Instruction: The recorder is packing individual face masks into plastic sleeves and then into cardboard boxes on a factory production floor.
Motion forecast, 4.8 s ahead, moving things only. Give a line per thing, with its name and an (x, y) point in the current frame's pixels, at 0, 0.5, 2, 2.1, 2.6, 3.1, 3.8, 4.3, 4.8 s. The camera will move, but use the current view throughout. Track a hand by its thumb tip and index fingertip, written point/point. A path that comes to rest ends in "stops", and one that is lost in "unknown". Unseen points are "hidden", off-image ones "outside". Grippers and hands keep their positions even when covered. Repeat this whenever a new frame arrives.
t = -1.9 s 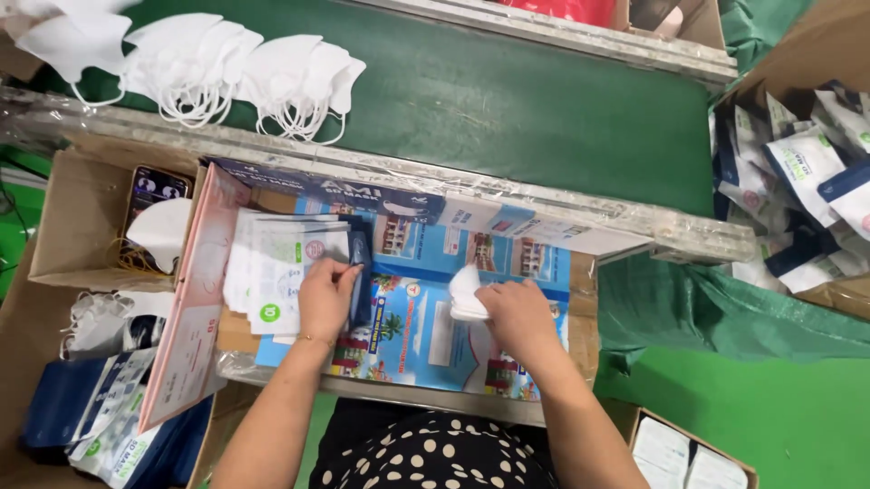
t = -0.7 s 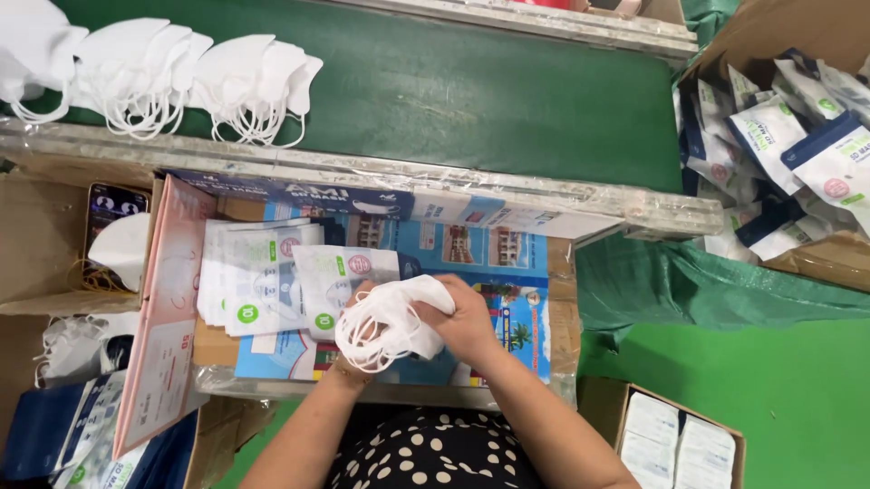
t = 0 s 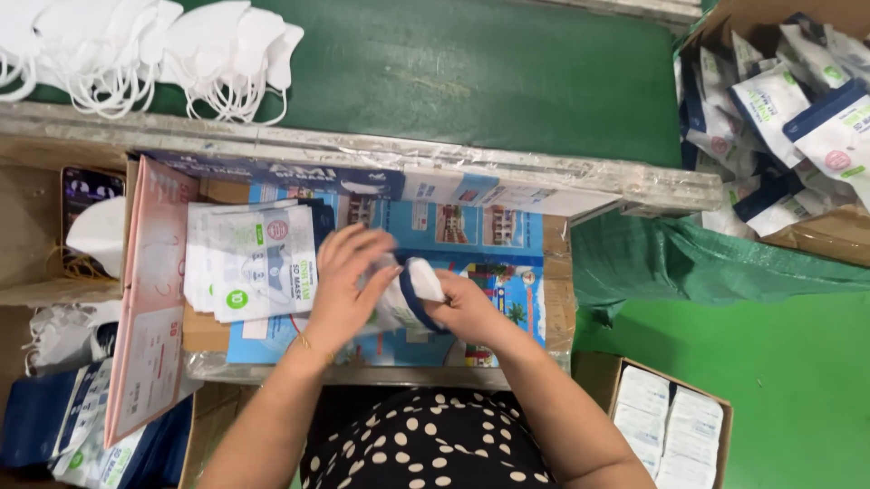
white and navy mask pouch: (394, 296) (388, 337) outside stops
stack of white face masks: (231, 52) (231, 52) (286, 27) (374, 125) (436, 277) (440, 274) (426, 305) (409, 336) (450, 269)
white and navy mask pouch: (269, 262) (269, 262) (269, 262) (269, 262) (269, 262) (269, 262) (259, 260) (301, 263) (364, 261)
left hand: (391, 271)/(385, 249) (400, 288)/(394, 280) (277, 82)/(277, 67) (343, 158)/(352, 146) (420, 298)/(430, 225) (410, 272)/(430, 223) (330, 254)/(324, 240) (372, 253)/(360, 258) (419, 277)/(411, 277)
right hand: (422, 308)/(413, 296) (429, 297)/(428, 280) (529, 244)/(527, 220) (491, 257)/(502, 202) (435, 282)/(442, 240) (423, 293)/(427, 249) (470, 277)/(461, 269) (425, 319)/(418, 301) (436, 271)/(442, 259)

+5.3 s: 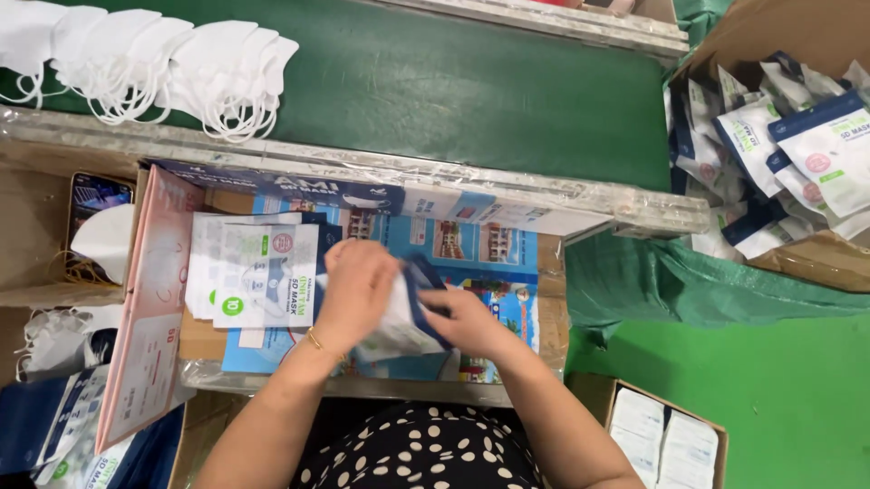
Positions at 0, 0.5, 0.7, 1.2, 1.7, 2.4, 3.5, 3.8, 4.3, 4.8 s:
white and navy mask pouch: (398, 315) (389, 342) (401, 328) outside (810, 114) stops
stack of white face masks: (231, 72) (231, 72) (231, 72) (250, 48) (439, 256) (435, 287) (389, 330) (376, 302) (416, 288) hidden
white and navy mask pouch: (272, 276) (272, 276) (272, 276) (272, 276) (272, 276) (272, 276) (281, 271) (319, 262) (386, 302) (397, 331)
white and navy mask pouch: hidden hidden hidden hidden hidden hidden hidden hidden (320, 265) (342, 270)
left hand: (399, 276)/(397, 276) (412, 300)/(408, 293) (412, 283)/(407, 280) (265, 86)/(235, 41) (408, 283)/(408, 224) (421, 312)/(437, 246) (340, 270)/(331, 273) (375, 294)/(364, 291) (389, 274)/(389, 260) (408, 282)/(399, 284)
right hand: (424, 326)/(416, 312) (428, 304)/(429, 299) (445, 304)/(452, 303) (595, 248)/(592, 231) (456, 273)/(468, 243) (432, 303)/(433, 266) (413, 329)/(410, 316) (393, 299)/(396, 282) (415, 324)/(410, 317) (421, 331)/(419, 325)

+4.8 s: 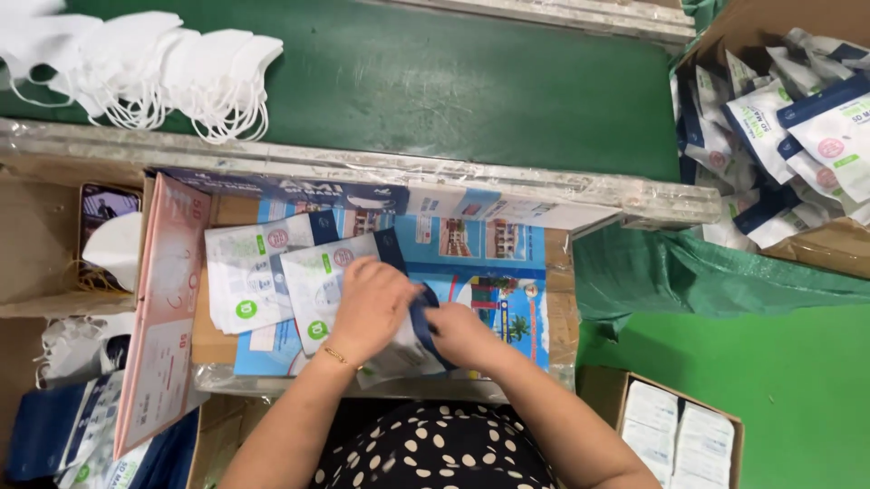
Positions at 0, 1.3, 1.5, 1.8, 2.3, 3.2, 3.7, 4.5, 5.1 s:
white and navy mask pouch: (402, 342) (847, 135) stops
stack of white face masks: (222, 77) (352, 72) (464, 236) (449, 283) (452, 295) (429, 290) (445, 275) hidden hidden
white and navy mask pouch: (330, 285) (330, 285) (330, 285) (330, 285) (330, 285) (339, 258) (377, 252) (424, 324) (430, 326)
left hand: (411, 287)/(402, 288) (329, 110)/(330, 76) (434, 240)/(434, 204) (439, 327)/(437, 238) (428, 297)/(455, 254) (384, 263)/(376, 264) (402, 285)/(395, 281) (418, 281)/(417, 279) (424, 293)/(423, 282)
right hand: (424, 333)/(422, 328) (556, 254)/(556, 235) (498, 267)/(513, 209) (453, 304)/(466, 257) (437, 303)/(439, 271) (452, 305)/(440, 286) (429, 284)/(435, 270) (431, 319)/(425, 313) (445, 300)/(448, 296)

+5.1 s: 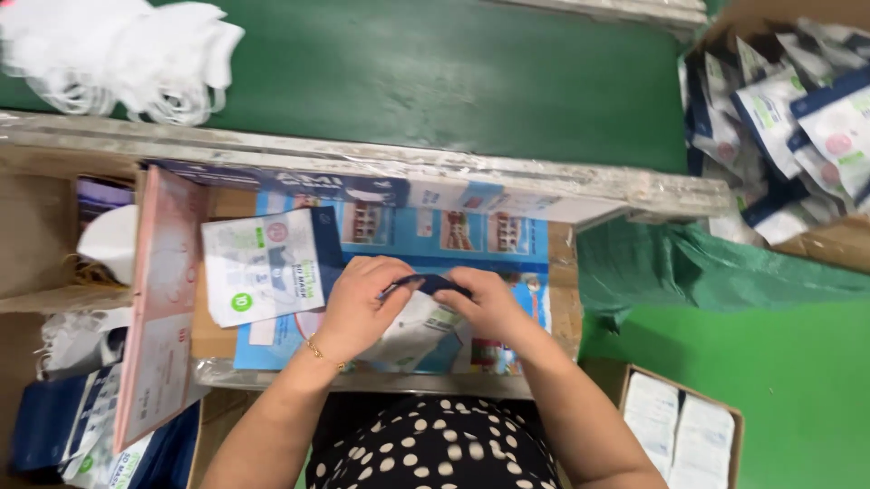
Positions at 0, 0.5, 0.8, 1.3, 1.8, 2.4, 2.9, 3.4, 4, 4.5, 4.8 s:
white and navy mask pouch: (415, 323) (746, 74) (750, 142) stops
stack of white face masks: (177, 57) (196, 37) (251, 8) (420, 253) (424, 264) (488, 318) (415, 281) (397, 271) (434, 261) hidden hidden
white and navy mask pouch: (269, 265) (269, 265) (269, 265) (269, 265) (269, 265) (271, 248) (265, 262) (304, 257) (363, 252) (397, 318) (404, 315)
left hand: (414, 288)/(413, 277) (313, 114)/(263, 41) (248, 55)/(240, 41) (386, 279)/(371, 214) (403, 290)/(414, 236) (337, 259)/(327, 231) (325, 253)/(313, 245) (378, 271)/(363, 267) (398, 275)/(388, 276) (408, 269)/(402, 265) (408, 273)/(400, 261)
right hand: (437, 295)/(440, 290) (615, 210)/(604, 196) (540, 232)/(530, 223) (437, 270)/(460, 223) (423, 292)/(436, 250) (473, 298)/(465, 290) (439, 290)/(425, 267) (401, 275)/(409, 254) (422, 261)/(432, 245) (428, 315)/(421, 296) (425, 298)/(421, 285)

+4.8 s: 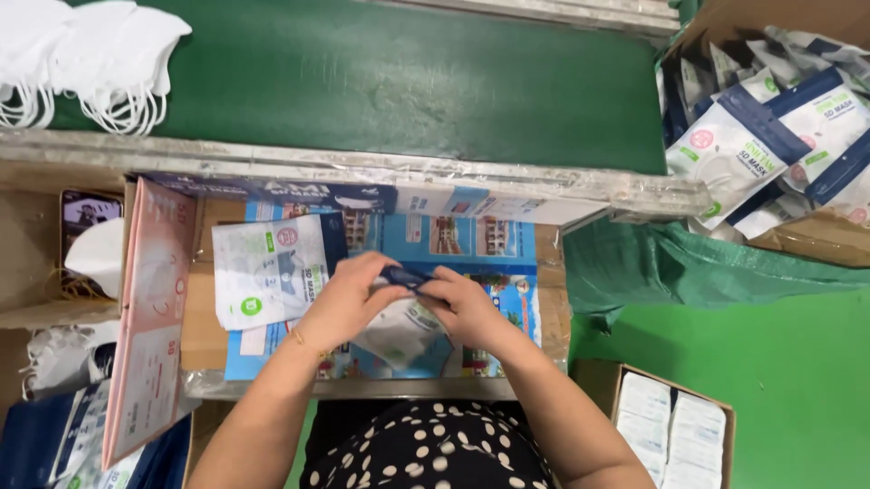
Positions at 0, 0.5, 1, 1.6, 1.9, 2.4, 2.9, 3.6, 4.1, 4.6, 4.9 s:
white and navy mask pouch: (400, 321) (411, 315) (803, 100) stops
stack of white face masks: (122, 57) (122, 57) (118, 26) (435, 211) (425, 262) (424, 266) (422, 287) (466, 262) (385, 280) (418, 260) hidden
white and navy mask pouch: (277, 269) (277, 269) (277, 269) (277, 269) (277, 269) (277, 269) (277, 269) (282, 262) (328, 253) (381, 281) (390, 314)
left hand: (403, 279)/(395, 268) (410, 283)/(399, 280) (177, 93)/(106, 34) (393, 228)/(404, 210) (399, 290)/(399, 220) (402, 287)/(414, 253) (400, 301)/(412, 253) (332, 252)/(319, 256) (380, 287)/(378, 272) (396, 265)/(387, 260) (392, 269)/(389, 271)
right hand: (422, 304)/(417, 291) (438, 289)/(438, 284) (555, 221)/(555, 208) (467, 236)/(463, 203) (431, 284)/(446, 242) (416, 297)/(427, 260) (415, 298)/(415, 272) (475, 270)/(469, 265) (401, 284)/(404, 264) (417, 300)/(409, 290) (416, 315)/(409, 291)

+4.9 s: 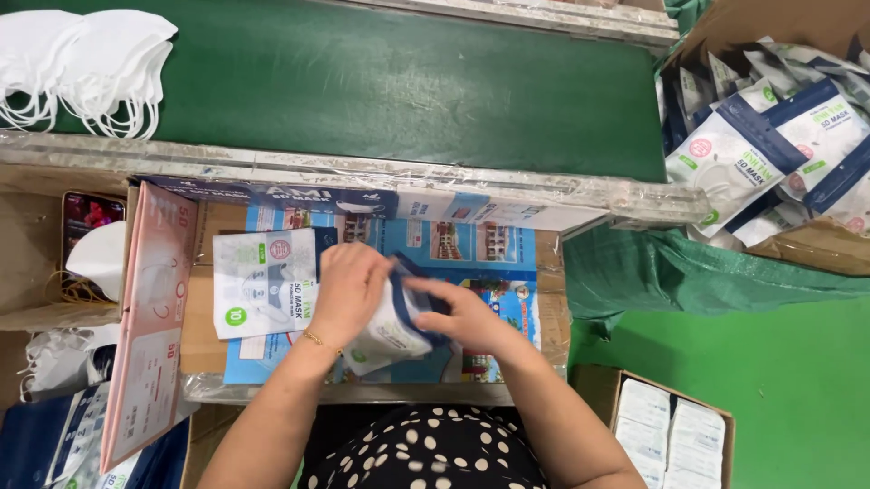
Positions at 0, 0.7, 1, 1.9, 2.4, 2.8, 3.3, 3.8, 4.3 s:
white and navy mask pouch: (391, 323) (399, 320) (710, 61) (808, 89) hidden hidden hidden hidden hidden
stack of white face masks: (116, 64) (116, 64) (116, 64) (417, 195) (368, 309) (266, 473) (350, 366) (383, 381) (374, 325)
left hand: (395, 275)/(392, 277) (404, 283)/(398, 275) (226, 121)/(193, 76) (377, 223)/(389, 211) (377, 301)/(389, 289) (371, 361)/(327, 294) (385, 332)/(377, 290) (330, 306)/(317, 280) (349, 289)/(327, 281)
right hand: (418, 323)/(411, 297) (441, 289)/(442, 286) (574, 199)/(563, 194) (472, 228)/(469, 173) (416, 295)/(435, 252) unknown

